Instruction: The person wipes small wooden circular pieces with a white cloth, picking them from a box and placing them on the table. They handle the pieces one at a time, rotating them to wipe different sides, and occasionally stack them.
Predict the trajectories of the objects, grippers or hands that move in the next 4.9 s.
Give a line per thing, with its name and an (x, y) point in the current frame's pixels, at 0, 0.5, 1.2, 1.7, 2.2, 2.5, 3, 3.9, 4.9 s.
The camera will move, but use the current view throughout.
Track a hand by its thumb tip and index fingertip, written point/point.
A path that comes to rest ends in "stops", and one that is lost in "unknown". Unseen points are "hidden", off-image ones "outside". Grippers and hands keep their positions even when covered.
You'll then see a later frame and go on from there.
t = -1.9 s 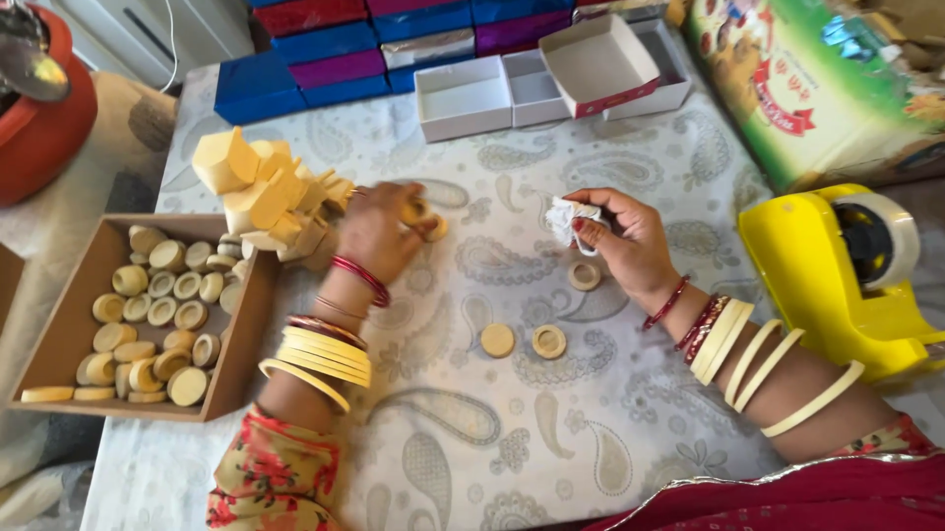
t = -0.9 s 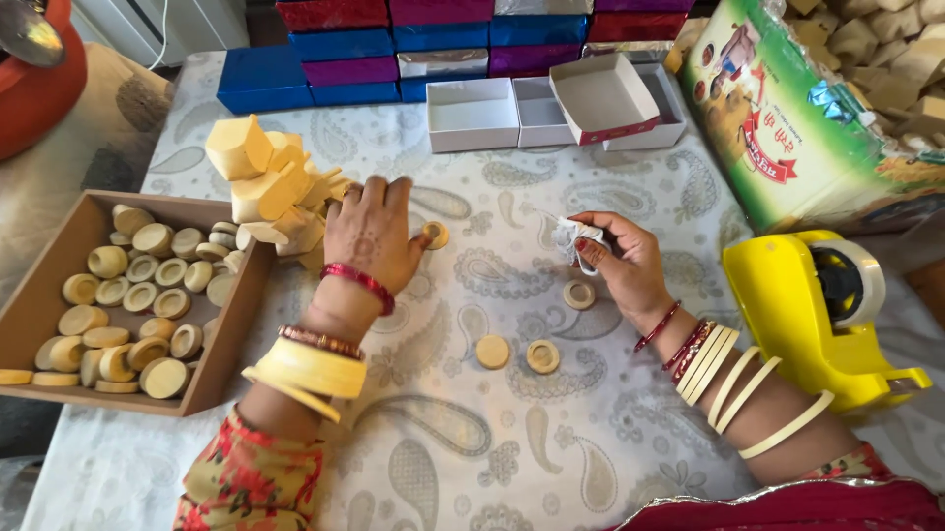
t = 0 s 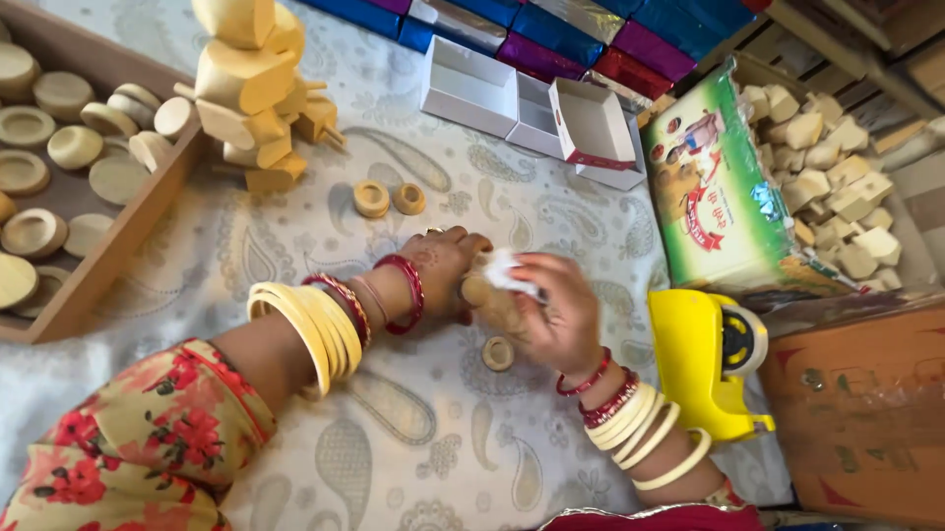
white cloth: (506, 273) (476, 290) (499, 273) (474, 276) (489, 278) (484, 275) (489, 279) (527, 272) (520, 275)
left hand: (470, 317)/(484, 246) (470, 311)/(488, 271) (477, 319)/(484, 260) (477, 307)/(477, 265) (480, 306)/(476, 267) (483, 305)/(476, 270) (478, 308)/(475, 268) (481, 313)/(485, 280) (489, 314)/(493, 272)
right hand: (515, 292)/(515, 273) (507, 315)/(485, 295) (498, 294)/(507, 269) (489, 304)/(477, 279) (493, 295)/(497, 275) (501, 304)/(486, 282) (489, 309)/(485, 282) (534, 278)/(535, 275) (523, 282)/(521, 273)

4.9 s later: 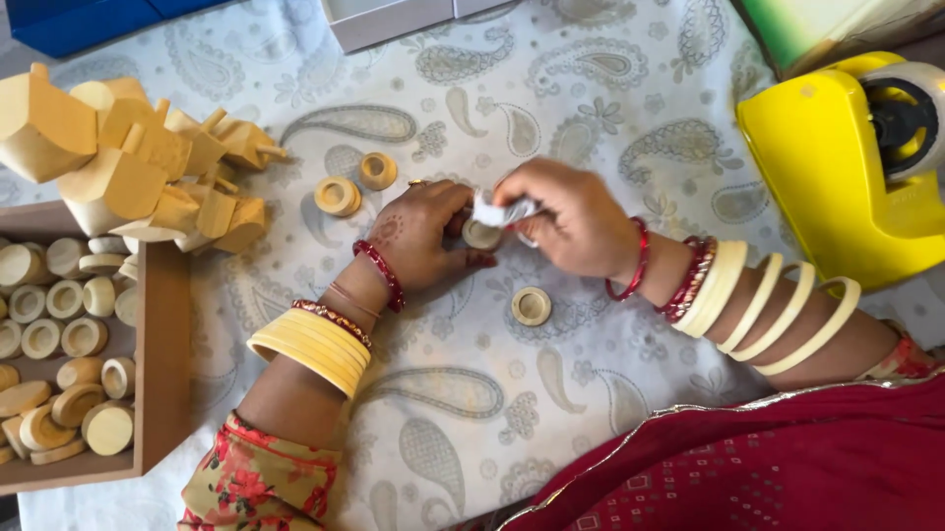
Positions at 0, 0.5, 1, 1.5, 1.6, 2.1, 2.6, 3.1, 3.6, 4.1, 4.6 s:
white cloth: (502, 211) (469, 233) (502, 218) (536, 133) (539, 131) (530, 149) (528, 154) (526, 148) (555, 123) (551, 126) (517, 154)
round wooden disc: (481, 233) (478, 228) (475, 222) (424, 170) (376, 155) (311, 182) (325, 188) (323, 186) (329, 193) stops
round wooden disc: (530, 305) (530, 305) (530, 305) (530, 305) (530, 305) (530, 305) (530, 305) (530, 305) (498, 265) (465, 224) (460, 216)
left hand: (494, 268)/(478, 216) (488, 274)/(478, 207) (485, 247)/(468, 201) (426, 172)/(401, 148) (382, 167)/(356, 157) (322, 208)/(298, 189) (354, 219)/(315, 158) (350, 210)/(306, 148) (588, 327)/(604, 256) (493, 236)/(460, 159) (480, 226)/(425, 169)
right hand: (511, 215)/(500, 210) (500, 247)/(479, 238) (496, 235)/(495, 212) (527, 147)/(523, 136) (526, 142)/(526, 133) (521, 157)/(516, 145) (519, 164)/(513, 148) (519, 151)/(515, 143) (554, 120)/(553, 106) (548, 133)/(552, 104) (479, 183)/(432, 179)

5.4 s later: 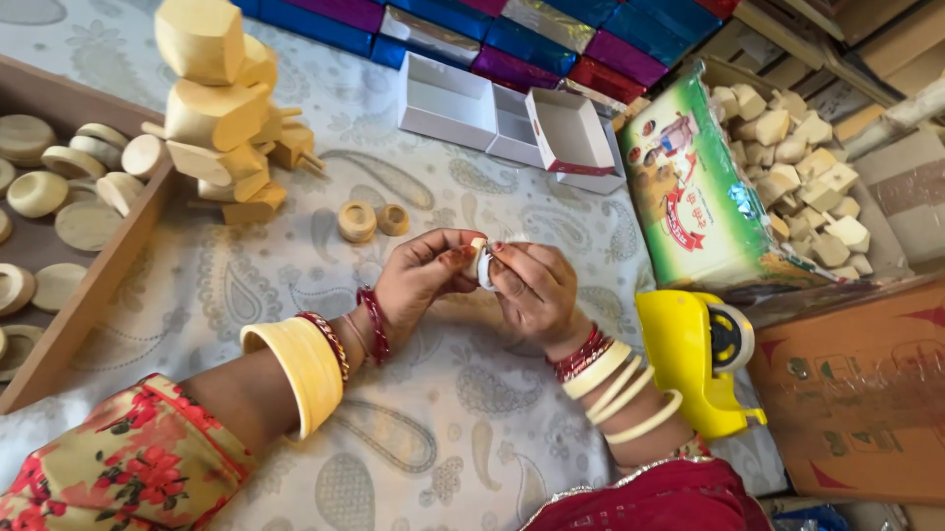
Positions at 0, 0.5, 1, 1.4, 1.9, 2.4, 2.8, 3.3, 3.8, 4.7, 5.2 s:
white cloth: (486, 267) (504, 270) (460, 240) (484, 249) (487, 241) (478, 246) (484, 247) (475, 264) stops
round wooden disc: (475, 254) (482, 253) (471, 252) (464, 251) (467, 249) (466, 229) (466, 209) hidden hidden hidden hidden
left hand: (462, 251)/(478, 242) (477, 269)/(485, 227) (453, 252)/(464, 234) (456, 254)/(460, 232) (471, 253)/(458, 232) (466, 254)/(457, 241) (462, 214)/(450, 201) (376, 204)/(375, 195) (369, 237)/(381, 194) (363, 224)/(376, 196) (366, 228)/(377, 198)
right hand: (491, 266)/(489, 258) (504, 259)/(490, 248) (473, 265)/(462, 221) (485, 257)/(476, 238) (483, 254)/(479, 232) (485, 246)/(479, 226) (482, 255)/(479, 233) (473, 268)/(469, 238) (473, 270)/(467, 241) stops

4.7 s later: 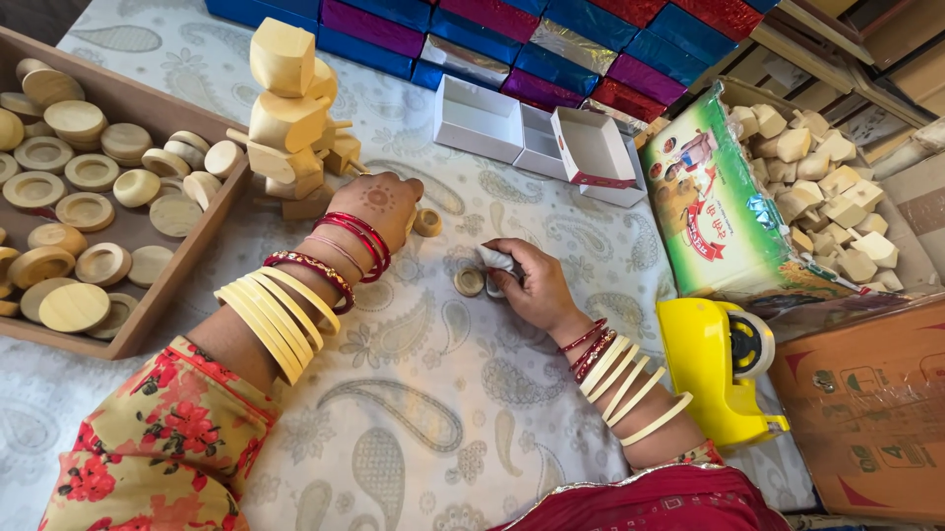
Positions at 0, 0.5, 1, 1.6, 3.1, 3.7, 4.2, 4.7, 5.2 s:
white cloth: (496, 264) (495, 263) (529, 240) (470, 278) hidden (520, 230) (502, 245) (519, 237) (521, 230)
round wooden disc: (468, 280) (468, 280) (472, 279) hidden (442, 208) (475, 245) (479, 247) (477, 251) (465, 248)
left hand: (395, 223)/(409, 199) (398, 227)/(409, 201) (469, 298)/(463, 258) (470, 287)/(467, 264) (429, 196)/(430, 195) (459, 259)/(472, 240) (466, 258)/(476, 244) (464, 266)/(464, 263) (466, 267)/(460, 262)
right hand: (493, 273)/(488, 247) (492, 272)/(487, 247) (531, 243)/(530, 228) (479, 283)/(473, 267) (474, 279)/(461, 251) (515, 222)/(507, 210) (494, 260)/(488, 230) (521, 250)/(515, 225) (520, 249)/(524, 221)

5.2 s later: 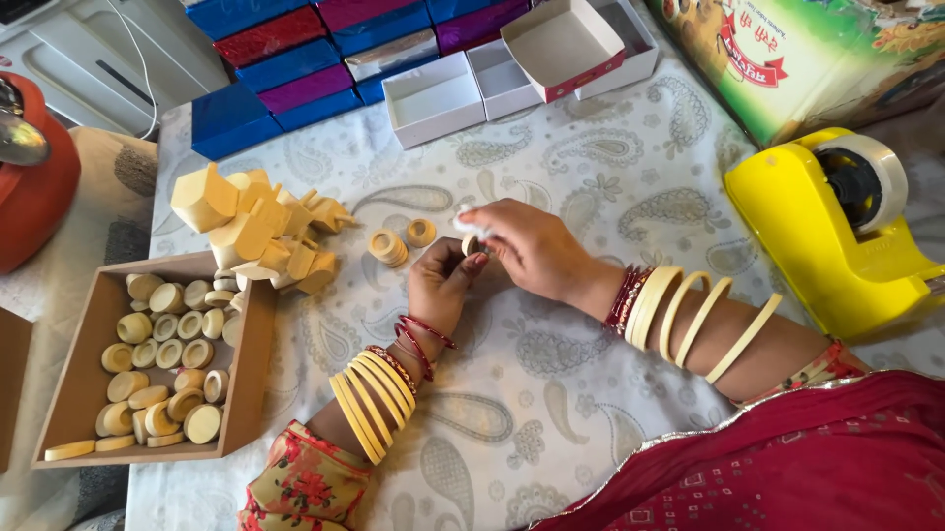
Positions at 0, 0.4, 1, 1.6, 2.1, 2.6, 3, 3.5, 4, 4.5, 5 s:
white cloth: (471, 224) (465, 229) (501, 225) stops
round wooden disc: (471, 245) (443, 234) (392, 214) (379, 243) (379, 241) hidden hidden hidden hidden hidden hidden
small wooden disc: (421, 232) (421, 232) (421, 232) (421, 232) (421, 232) (421, 232) (398, 232) (366, 234) (374, 240) stops
left hand: (483, 260)/(479, 256) (482, 262)/(478, 245) (379, 218)/(383, 191) (368, 233)/(373, 224) (400, 259)/(376, 219) (425, 234)/(389, 190) (426, 232)/(435, 213) (382, 238)/(363, 184) (387, 274)/(373, 194) (383, 261)/(377, 205) (404, 281)/(366, 195)
right hand: (485, 238)/(464, 217) (481, 254)/(459, 238) (498, 234)/(486, 214) (494, 240)/(484, 223) stops

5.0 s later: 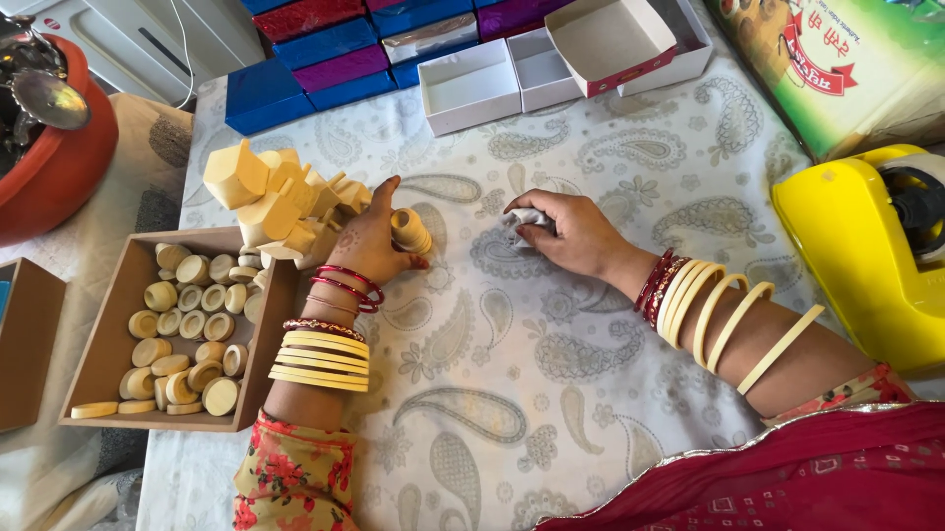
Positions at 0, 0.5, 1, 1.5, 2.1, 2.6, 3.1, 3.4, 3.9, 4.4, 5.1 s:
white cloth: (526, 223) (525, 221) (528, 223) (525, 224) (513, 217) (510, 212) (506, 215) (502, 220) (516, 211) (508, 216) (500, 218)
small wooden disc: (402, 220) (395, 205) (390, 197) (378, 187) stops
stack of wooden discs: (412, 233) (405, 215) (401, 208) (389, 201) stops
left hand: (426, 266)/(395, 176) (419, 236)/(386, 173) (415, 225)/(384, 176) (412, 200)/(351, 139) outside (217, 252)/(161, 233) (252, 291)/(220, 243) (269, 252)/(221, 212) (268, 324)/(277, 262) (271, 303)/(232, 289) (240, 310)/(195, 282)
right hand: (519, 233)/(510, 214) (519, 233)/(512, 214) (521, 231)/(512, 213) (522, 231)/(512, 212) (509, 224)/(501, 203) (507, 221)/(499, 200) (508, 226)/(493, 205) (500, 231)/(488, 209) (512, 225)/(500, 204) (506, 227)/(494, 204) (502, 231)/(487, 212)

